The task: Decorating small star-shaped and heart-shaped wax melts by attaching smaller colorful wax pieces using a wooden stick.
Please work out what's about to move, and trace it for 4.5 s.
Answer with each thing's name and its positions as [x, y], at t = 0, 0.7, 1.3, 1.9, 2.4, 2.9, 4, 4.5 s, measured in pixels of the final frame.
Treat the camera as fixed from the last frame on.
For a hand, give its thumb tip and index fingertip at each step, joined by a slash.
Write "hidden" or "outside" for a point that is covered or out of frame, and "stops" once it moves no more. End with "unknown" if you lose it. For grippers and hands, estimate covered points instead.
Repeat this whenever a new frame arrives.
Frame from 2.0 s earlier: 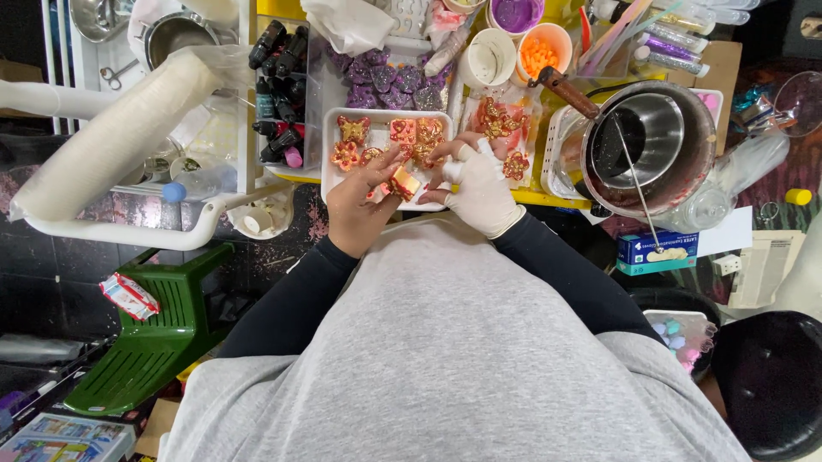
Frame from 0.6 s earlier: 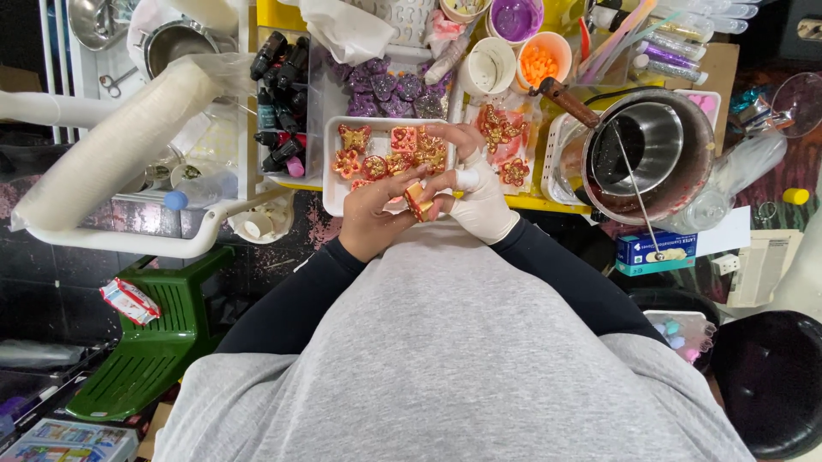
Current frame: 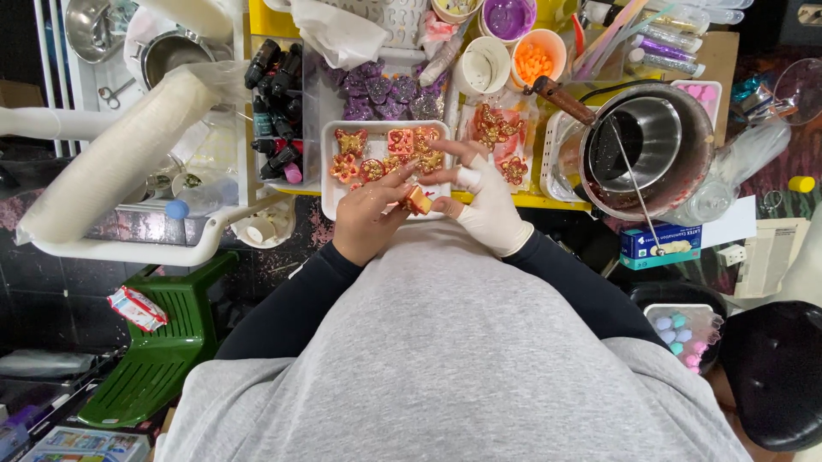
yellow and red star-shaped wax melt: [416, 200] [419, 197] [408, 200] [422, 204] [427, 205] [427, 206] [429, 212] [411, 205]
left hand: [413, 206]/[405, 189] [412, 204]/[407, 188] [406, 208]/[399, 185] [427, 215]/[417, 194] [429, 213]/[414, 195] [432, 216]/[417, 192] [429, 223]/[420, 200] [403, 219]/[405, 194]
right hand: [429, 208]/[426, 183] [431, 198]/[441, 193] [429, 228]/[424, 203] [423, 217]/[423, 204] [429, 212]/[430, 201] [436, 221]/[445, 200] [437, 214]/[430, 211] [436, 208]/[446, 198]

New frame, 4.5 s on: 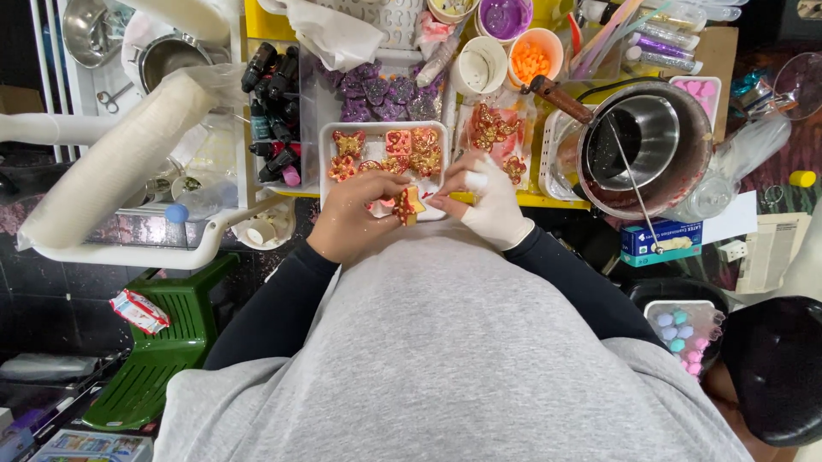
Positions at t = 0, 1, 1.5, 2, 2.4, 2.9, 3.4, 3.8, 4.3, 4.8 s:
left hand: [401, 218]/[402, 193] [410, 220]/[415, 193] [417, 224]/[415, 198] [413, 224]/[411, 202] [417, 227]/[417, 204] [413, 219]/[411, 197] [402, 214]/[407, 192] [407, 212]/[413, 185] [399, 208]/[406, 182] [414, 214]/[422, 181]
right hand: [433, 207]/[443, 197] [419, 197]/[427, 187] [428, 183]/[432, 176] [419, 200]/[429, 191] [422, 196]/[431, 188] [431, 195]/[436, 188] [414, 203]/[421, 186] [417, 185]/[428, 179] [436, 184]/[436, 181] [434, 182]/[435, 168]

